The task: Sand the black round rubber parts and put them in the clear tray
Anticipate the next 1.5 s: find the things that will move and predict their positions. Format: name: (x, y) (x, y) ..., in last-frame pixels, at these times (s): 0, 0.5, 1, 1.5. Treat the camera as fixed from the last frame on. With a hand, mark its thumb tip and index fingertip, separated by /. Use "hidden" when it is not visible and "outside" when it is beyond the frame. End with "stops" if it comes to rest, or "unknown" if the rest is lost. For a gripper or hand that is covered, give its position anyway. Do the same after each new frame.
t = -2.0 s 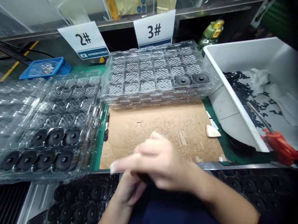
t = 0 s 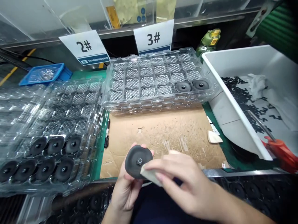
black round rubber part: (139, 162) (149, 165) (156, 159) (159, 149)
white wedge sanding sponge: (151, 175) (166, 150) hidden hidden
left hand: (131, 168)/(133, 146) (135, 173)/(146, 147) (158, 173)/(130, 142) (150, 153)/(148, 145)
right hand: (156, 174)/(142, 169) (165, 151)/(159, 145) (160, 149)/(154, 137) (169, 151)/(164, 152)

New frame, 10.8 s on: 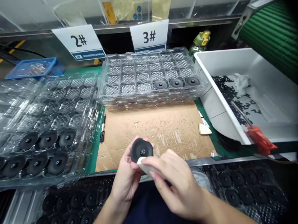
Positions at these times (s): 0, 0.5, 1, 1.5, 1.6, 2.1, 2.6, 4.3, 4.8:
black round rubber part: (142, 151) (158, 156) (162, 164) (155, 155) (153, 152) (145, 152) (151, 157) hidden (156, 165)
white wedge sanding sponge: (146, 167) (170, 142) (163, 138) (167, 143) (164, 145) (170, 154) (152, 157) (160, 168) (172, 139)
left hand: (148, 155)/(142, 136) (153, 164)/(154, 142) (155, 166)/(162, 146) (145, 160)/(154, 141) (145, 156)/(151, 140) (140, 157)/(143, 138) (146, 158)/(148, 140) unknown
right hand: (149, 168)/(136, 156) (179, 158)/(166, 146) (173, 148)/(157, 140) (169, 147)/(165, 139) (168, 146)/(161, 140) (169, 156)/(160, 150) (175, 159)/(160, 150) (167, 175)/(146, 176) (173, 143)/(166, 134)

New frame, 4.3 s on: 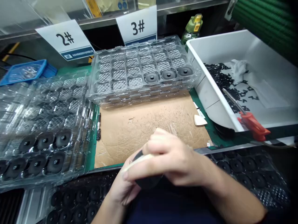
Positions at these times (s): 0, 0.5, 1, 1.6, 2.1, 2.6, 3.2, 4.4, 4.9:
black round rubber part: hidden (146, 159) (147, 165) (136, 156) (129, 157) (125, 157) (134, 155) (136, 153) (138, 158)
white wedge sanding sponge: (139, 162) (164, 134) (136, 153) (170, 161) (124, 167) (113, 169) (156, 139) (141, 166) (141, 144)
right hand: (151, 169)/(131, 170) (166, 138)/(158, 129) (161, 155)/(141, 150) (175, 163)/(167, 149) (129, 172)/(115, 161) (129, 170)/(113, 170) (159, 143)/(157, 133) (140, 162)/(127, 157) (154, 157)/(141, 150)

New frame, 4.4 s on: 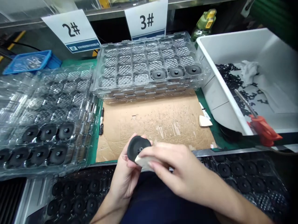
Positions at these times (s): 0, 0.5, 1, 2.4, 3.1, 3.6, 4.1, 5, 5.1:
black round rubber part: (139, 149) (142, 154) hidden (138, 154) (123, 155) (126, 161) (130, 167) (153, 146) (154, 160)
white wedge sanding sponge: (145, 162) (146, 140) (136, 143) (134, 138) (124, 171) (118, 161) (143, 133) (135, 162) (144, 154)
left hand: (140, 153)/(138, 136) (136, 159)/(138, 138) unknown
right hand: (144, 158)/(131, 153) (159, 154)/(146, 146) (155, 146)/(139, 146) (147, 141)/(132, 141) (124, 172)/(111, 167) (134, 180)/(117, 172) (156, 140)/(140, 139) (158, 156)/(140, 158) (163, 149)/(144, 154)

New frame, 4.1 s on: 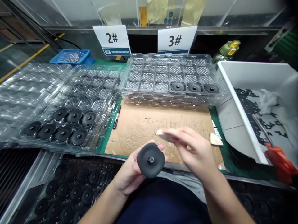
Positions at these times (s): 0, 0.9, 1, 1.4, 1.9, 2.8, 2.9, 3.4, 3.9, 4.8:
black round rubber part: (151, 160) (169, 149) (170, 161) (162, 156) (153, 153) (158, 171) (158, 161) (159, 155) (152, 155) (153, 166)
white wedge sanding sponge: (164, 134) (157, 156) (161, 153) (170, 148) (156, 160) (145, 156) (167, 137) (176, 148) (155, 165) (148, 150)
left hand: (146, 169)/(156, 144) (165, 148)/(176, 149) (168, 153)/(176, 147) (157, 158)/(165, 142) (155, 163)/(156, 145) (156, 162)/(166, 152) (153, 162)/(163, 148) (156, 160)/(159, 142) (150, 163)/(155, 141) (155, 161)/(160, 148)
right hand: (175, 144)/(162, 139) (177, 156)/(161, 155) (182, 152)/(165, 152) (176, 148)/(171, 144) (156, 161)/(144, 156) (165, 157)/(151, 153) (172, 144)/(164, 137) (176, 154)/(169, 142) (163, 171)/(149, 162) (159, 154)/(142, 153)

